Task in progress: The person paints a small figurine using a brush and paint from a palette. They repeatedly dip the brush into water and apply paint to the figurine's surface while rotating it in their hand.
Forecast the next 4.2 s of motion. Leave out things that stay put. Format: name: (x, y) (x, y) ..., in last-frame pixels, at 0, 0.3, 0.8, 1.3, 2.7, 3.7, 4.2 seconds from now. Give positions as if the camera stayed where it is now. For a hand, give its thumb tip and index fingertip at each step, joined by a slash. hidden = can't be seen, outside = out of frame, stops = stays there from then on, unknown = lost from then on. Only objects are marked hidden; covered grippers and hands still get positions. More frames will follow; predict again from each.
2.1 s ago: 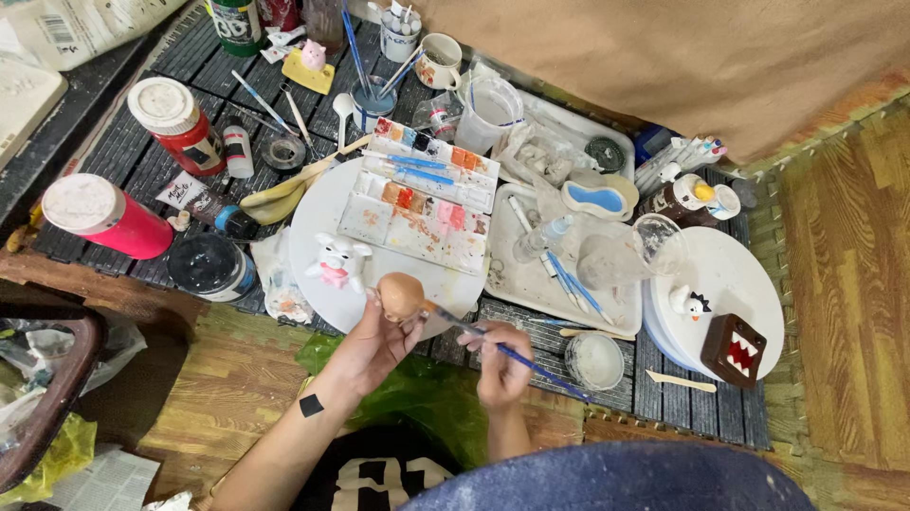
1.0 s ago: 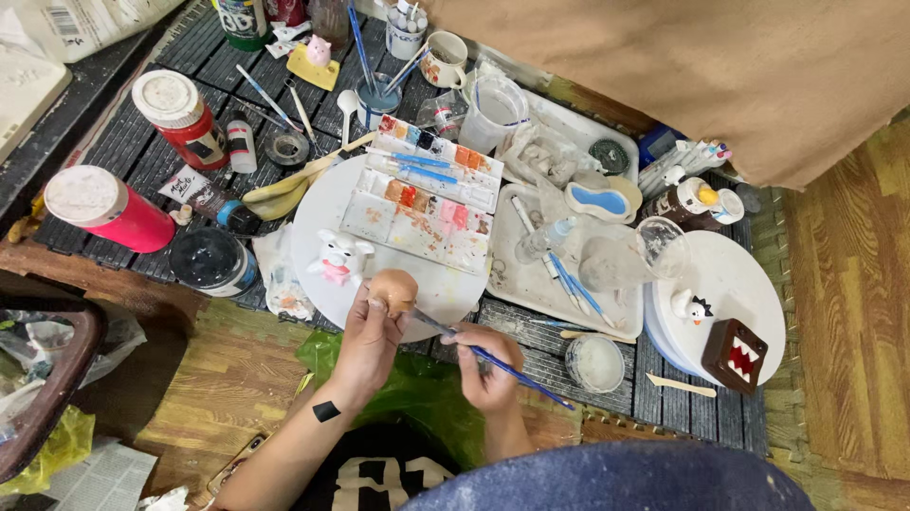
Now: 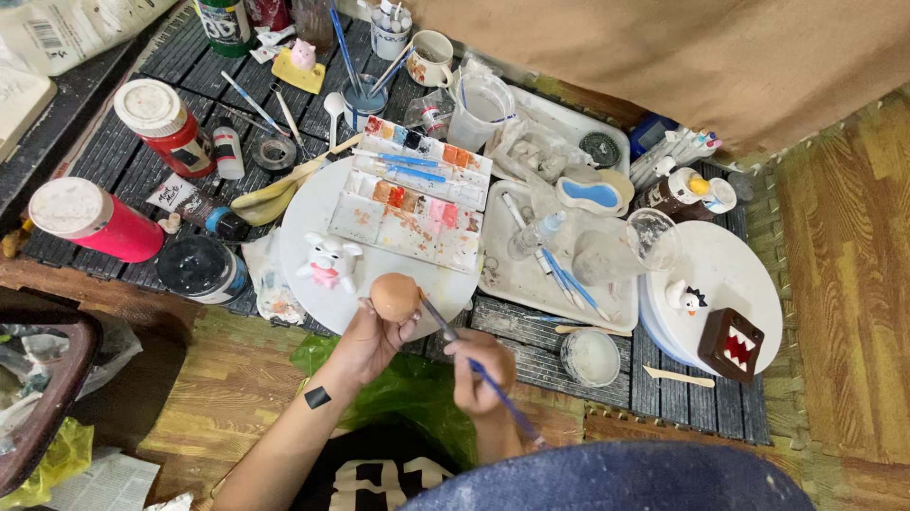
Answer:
round tan figurine: (395, 297) (383, 293) (400, 303) (378, 307) (316, 276) (256, 243) (234, 243)
dark blue flat paintbrush: (478, 368) (470, 374) (506, 350) (505, 355) (387, 253) stops
left hand: (362, 294)/(405, 287) (394, 314)/(374, 276) (405, 323)/(387, 290) (391, 324)/(358, 293) (341, 294)/(290, 268) (289, 262)/(225, 235) (264, 261)/(201, 237)
right hand: (457, 345)/(458, 343) (459, 363)/(456, 358) (510, 347)/(494, 338) (492, 340)/(496, 337) (398, 115)/(404, 108) (309, 129)/(309, 124) (301, 125)/(301, 120)

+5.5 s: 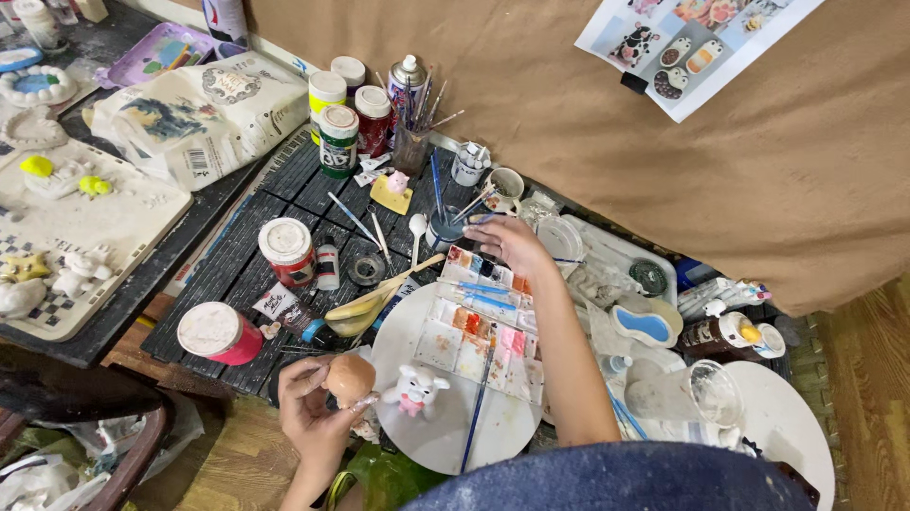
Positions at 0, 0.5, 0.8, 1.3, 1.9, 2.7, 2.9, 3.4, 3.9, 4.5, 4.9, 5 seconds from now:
round tan figurine: (350, 379) (352, 373) (354, 375) (365, 379) (290, 387) (309, 384) (338, 371) (376, 361) (393, 360) (438, 365) (460, 370) (461, 369)
thin blue detail paintbrush: (473, 203) (473, 203) (481, 212) (506, 213) (398, 308) (451, 253) (512, 272) (507, 298) (514, 303) (524, 421) (544, 443) (543, 443)
left hand: (373, 396)/(325, 372) (374, 393)/(328, 366) (377, 392)/(331, 365) (385, 400)/(340, 373) (322, 397)/(259, 389) (334, 397)/(278, 383) (361, 387)/(313, 366) (396, 378)/(353, 352) (411, 380)/(373, 350) (453, 385)/(423, 349) (473, 392)/(446, 354) (473, 391)/(447, 354)
right hand: (483, 221)/(477, 222) (477, 220)/(471, 221) (481, 206)/(476, 214) (503, 208)/(499, 214) (400, 306)/(404, 301) (434, 258)/(441, 259) (495, 270)/(503, 270) (493, 294)/(503, 293) (501, 301)/(506, 298) (502, 408)/(505, 407) (513, 426)/(522, 419) (513, 427)/(522, 420)

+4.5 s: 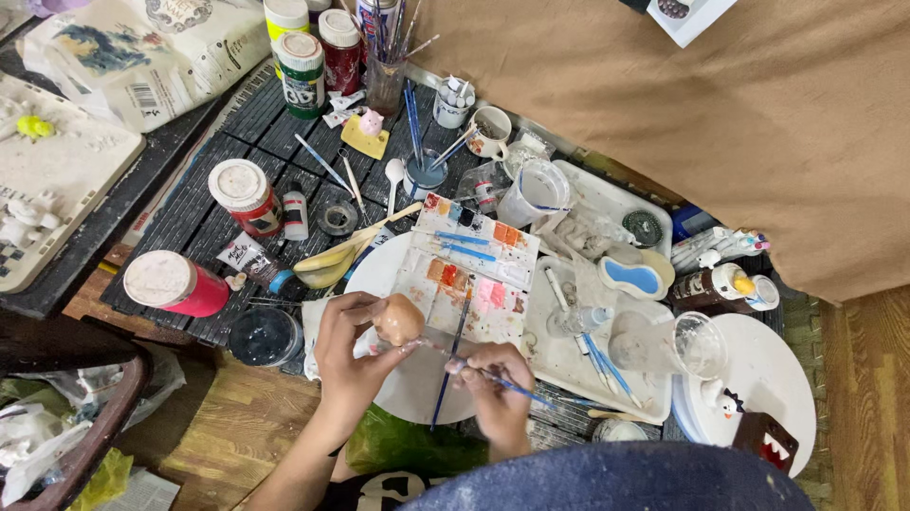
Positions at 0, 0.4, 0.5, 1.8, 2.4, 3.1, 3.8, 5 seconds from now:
round tan figurine: (398, 319) (421, 325) (422, 324) (429, 323) (427, 321) (428, 318) (429, 319) (366, 299)
thin blue detail paintbrush: (491, 375) (509, 398) (508, 397) (507, 395) (510, 395) (513, 391) (515, 389) (494, 288)
left hand: (415, 340)/(381, 304) (435, 347)/(404, 308) (436, 346)/(405, 308) (443, 348)/(414, 308) (441, 346)/(412, 308) (433, 336)/(420, 311) (433, 337)/(421, 312) (379, 315)/(351, 291)
right hand: (468, 362)/(472, 361) (478, 381)/(488, 373) (479, 381)/(489, 374) (482, 380)/(489, 370) (486, 379)/(491, 369) (480, 372)/(489, 363) (483, 368)/(489, 359) (474, 283)/(481, 279)

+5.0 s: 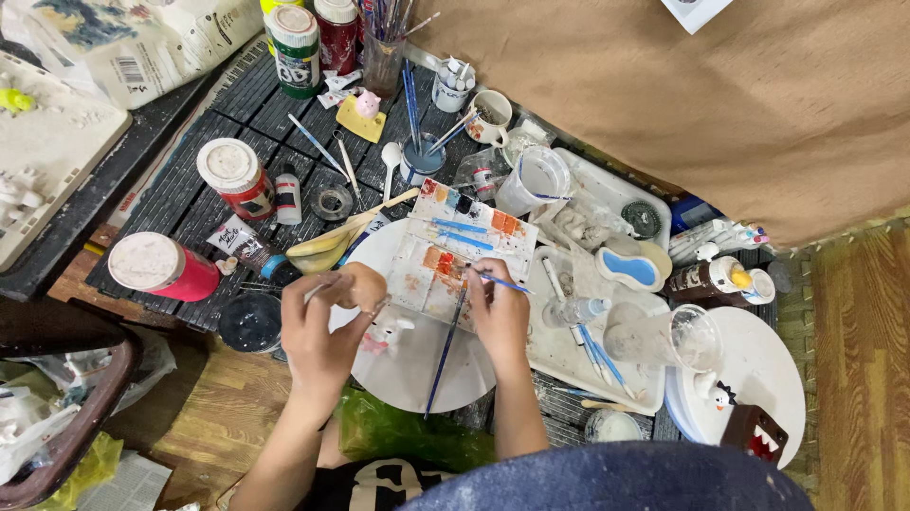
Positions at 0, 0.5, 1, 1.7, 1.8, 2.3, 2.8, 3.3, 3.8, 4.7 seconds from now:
round tan figurine: (361, 288) (359, 288) (373, 293) (397, 298) (397, 298) (396, 297) (395, 297) (395, 298) (389, 300) (400, 300)
thin blue detail paintbrush: (492, 278) (479, 269) (518, 324) (490, 360) (489, 360) (489, 357) (493, 355) (491, 353) (537, 348) (521, 353)
left hand: (374, 305)/(345, 280) (368, 306)/(343, 281) (387, 310)/(363, 283) (405, 320)/(388, 290) (405, 319)/(387, 290) (406, 317)/(386, 289) (404, 317)/(385, 289) (405, 317)/(385, 291) (399, 321)/(375, 287) (360, 296)/(413, 292)
right hand: (472, 273)/(479, 269) (457, 263)/(460, 258) (480, 299)/(489, 298) (451, 339)/(468, 339) (451, 338)/(467, 337) (452, 335)/(466, 334) (461, 335)/(477, 334) (456, 331)/(470, 331) (520, 332)/(525, 329) (503, 340)/(496, 338)

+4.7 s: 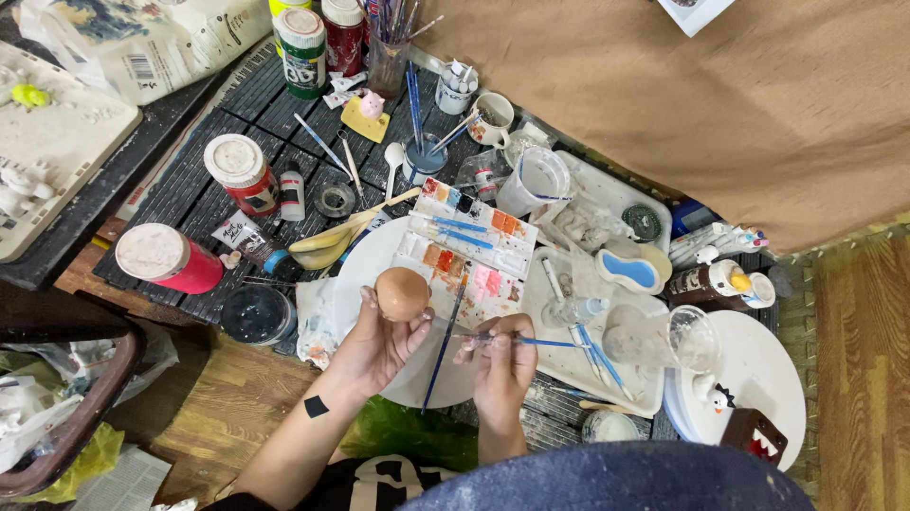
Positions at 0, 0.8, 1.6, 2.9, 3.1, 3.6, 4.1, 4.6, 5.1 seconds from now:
round tan figurine: (402, 294) (372, 293) (234, 288) (331, 368) (355, 381) (385, 384) (399, 394) (399, 391) (394, 358)
dark blue flat paintbrush: (444, 343) (444, 343) (444, 343) (453, 354) (475, 373) (519, 432) (529, 434) (540, 436) (500, 455)
thin blue detail paintbrush: (519, 341) (563, 339) (530, 210) (454, 139) stops
left hand: (363, 289)/(415, 287) (330, 286)/(384, 280) (231, 290)/(217, 284) (354, 395)/(309, 354) (378, 397)/(328, 372) (398, 399)/(368, 386) (414, 412)/(380, 383) (416, 413)/(380, 377) (369, 363)/(402, 344)
right hand: (502, 333)/(495, 331) (532, 316)/(531, 316) (506, 199)/(504, 195) (465, 377)/(447, 364) (488, 389)/(477, 375) (532, 431)/(537, 424) (551, 429)/(549, 421) (557, 432)/(555, 425) (520, 449)/(517, 440)

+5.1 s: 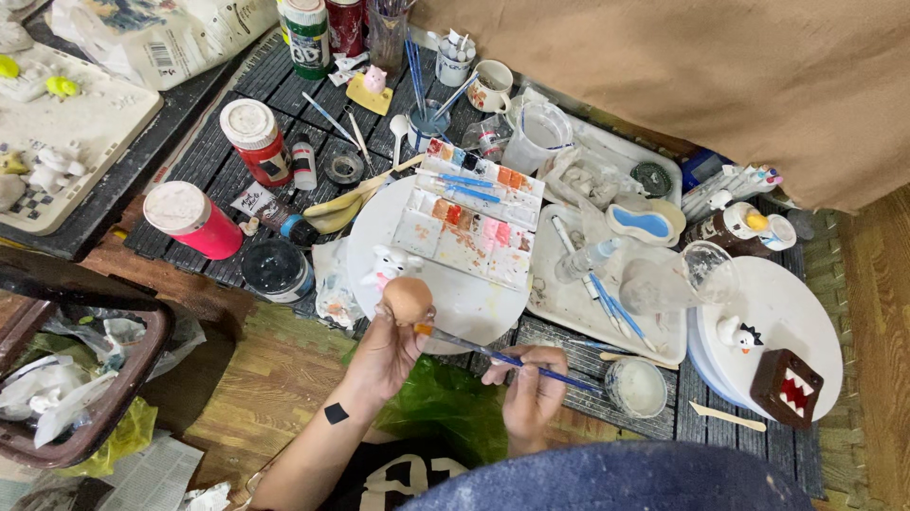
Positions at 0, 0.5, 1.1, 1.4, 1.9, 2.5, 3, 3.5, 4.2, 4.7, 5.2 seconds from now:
round tan figurine: (407, 299) (405, 300) (401, 298) (404, 300) (401, 307) (411, 310) (434, 317) (440, 306) stops
dark blue flat paintbrush: (506, 359) (517, 343) (502, 374) (504, 356) (516, 360) (558, 369) (563, 360) (514, 383) (527, 382) (546, 380) (539, 372)
left hand: (382, 301)/(413, 289) (372, 297)/(420, 291) (403, 314)/(387, 288) (396, 312)/(394, 292) (364, 316)/(420, 296) (424, 331)/(393, 295) (447, 332)/(417, 307) (447, 322)/(431, 296) stops
right hand: (528, 365)/(526, 358) (536, 348)/(536, 343) (510, 385)/(513, 369) (524, 364)/(522, 356) (532, 368)/(533, 360) (578, 380)/(580, 371) (562, 373)/(572, 366) (512, 384)/(521, 377) (524, 379)/(526, 372) (550, 380)/(552, 374) (545, 372)/(546, 365)

